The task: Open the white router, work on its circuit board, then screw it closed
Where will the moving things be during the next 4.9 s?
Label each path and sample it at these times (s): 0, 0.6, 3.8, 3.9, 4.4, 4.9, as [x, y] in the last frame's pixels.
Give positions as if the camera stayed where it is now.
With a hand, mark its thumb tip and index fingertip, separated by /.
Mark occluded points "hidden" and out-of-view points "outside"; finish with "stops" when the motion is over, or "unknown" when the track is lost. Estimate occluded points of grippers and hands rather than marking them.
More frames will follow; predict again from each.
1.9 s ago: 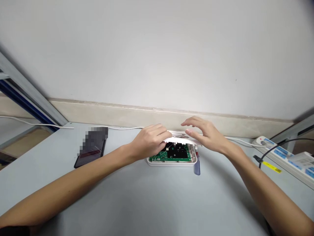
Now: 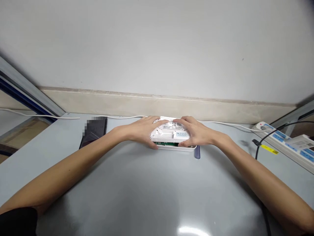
left hand: [158, 149]/[168, 120] [157, 147]/[169, 122] [165, 134]/[166, 121] [165, 131]/[166, 121] [168, 133]/[168, 120] [169, 135]/[169, 120]
right hand: [180, 146]/[173, 121] [178, 150]/[171, 123] [191, 132]/[189, 141] [185, 123]/[182, 128] [175, 128]/[176, 117] [175, 129]/[175, 118]

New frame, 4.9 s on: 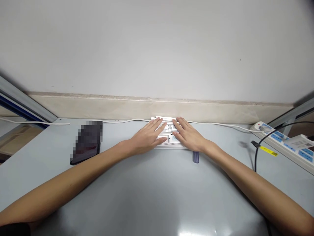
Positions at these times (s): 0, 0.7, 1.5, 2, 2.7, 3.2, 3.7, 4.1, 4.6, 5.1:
purple-handled screwdriver: [196, 156] [196, 156] [196, 156] [196, 156] [198, 150] [191, 150] [180, 142] [173, 141] [164, 133] [161, 129]
left hand: [167, 140]/[167, 124] [166, 144]/[166, 124] [171, 149]/[175, 127] [166, 148]/[172, 127] [167, 149]/[172, 127] [167, 149]/[172, 127] [175, 148]/[177, 135] [172, 142]/[173, 139] [167, 132]/[166, 134] [164, 127]/[160, 133]
right hand: [173, 133]/[174, 121] [176, 133]/[175, 127] [192, 125]/[188, 125] [195, 133]/[203, 138] [196, 131]/[201, 134] [195, 126]/[201, 130] [190, 121]/[197, 126] [188, 120]/[193, 127] [178, 127]/[179, 132] [181, 124]/[184, 131]

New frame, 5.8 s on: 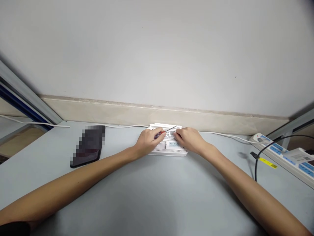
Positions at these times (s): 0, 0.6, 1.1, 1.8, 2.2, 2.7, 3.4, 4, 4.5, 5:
purple-handled screwdriver: [161, 133] [163, 134] [164, 138] [168, 139] [166, 142] [165, 140] [168, 139] [166, 137] [165, 139] [166, 141]
left hand: [165, 133]/[160, 140] [165, 136]/[161, 140] [167, 140]/[162, 143] [166, 139]/[160, 144] [167, 142]/[159, 147] [166, 141]/[159, 146] [167, 141]/[159, 145] [167, 140]/[159, 144] [168, 141]/[161, 145] [169, 143]/[160, 146]
right hand: [175, 133]/[181, 141] [180, 134]/[174, 131] [178, 135]/[177, 141] [186, 136]/[188, 142] [177, 144]/[179, 150] [187, 136]/[184, 139] [177, 137]/[175, 136] [177, 137]/[175, 136] [175, 140]/[173, 144] [173, 141]/[174, 149]

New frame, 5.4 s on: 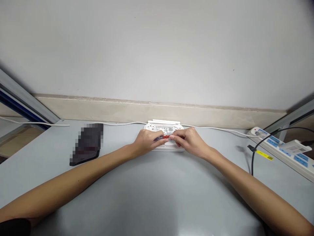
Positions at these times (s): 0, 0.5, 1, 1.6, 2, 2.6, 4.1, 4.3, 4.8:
purple-handled screwdriver: [164, 137] [163, 137] [163, 137] [162, 135] [161, 134] [161, 133] [161, 132] [160, 130] [160, 128]
left hand: [167, 139]/[159, 142] [166, 138]/[160, 141] [164, 139]/[160, 141] [163, 136]/[159, 140] [163, 134]/[157, 140] [164, 134]/[159, 139] [164, 132]/[162, 138] [163, 132]/[164, 134] [163, 130]/[161, 126]
right hand: [171, 136]/[176, 146] [177, 128]/[176, 133] [176, 132]/[173, 132] [180, 131]/[178, 131] [182, 130]/[179, 131] [180, 130]/[178, 131] [178, 127]/[176, 128] [179, 127]/[177, 128] [181, 128]/[177, 130]

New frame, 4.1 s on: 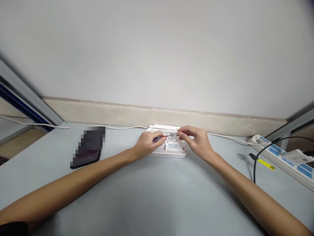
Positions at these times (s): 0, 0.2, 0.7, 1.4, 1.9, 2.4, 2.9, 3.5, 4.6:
purple-handled screwdriver: [162, 137] [162, 136] [161, 134] [158, 128] [174, 120] [178, 116] [171, 117] [166, 124] [165, 124]
left hand: [166, 138]/[163, 143] [164, 137]/[165, 139] [164, 136]/[162, 131] [157, 126]/[154, 121] [177, 119]/[175, 121] [183, 114]/[182, 116] [172, 112]/[171, 115] [162, 118]/[163, 122] [161, 120]/[161, 123]
right hand: [179, 133]/[178, 134] [180, 133]/[178, 133] [183, 134]/[179, 136] [176, 137]/[175, 140] [182, 133]/[181, 136] [182, 131]/[183, 135] [183, 133]/[182, 136] [186, 129]/[183, 131] [185, 132]/[182, 132]

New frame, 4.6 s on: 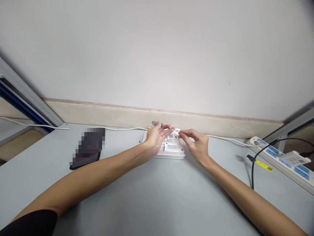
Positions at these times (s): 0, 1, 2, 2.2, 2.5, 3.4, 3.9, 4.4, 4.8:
purple-handled screwdriver: [164, 126] [172, 118] [184, 120] [185, 124] [187, 126] [185, 125] [185, 125] [186, 125] [191, 125]
left hand: [160, 121]/[161, 125] [177, 115]/[174, 117] [188, 124]/[185, 125] [189, 127]/[186, 130] [188, 132]/[187, 134] [169, 143]/[171, 136] stops
right hand: [183, 133]/[181, 134] [180, 133]/[179, 134] [186, 128]/[185, 128] [193, 124]/[190, 123] [198, 120]/[191, 115] [185, 119]/[185, 123] [184, 123]/[179, 114] [182, 122]/[180, 113] [188, 121]/[184, 115]

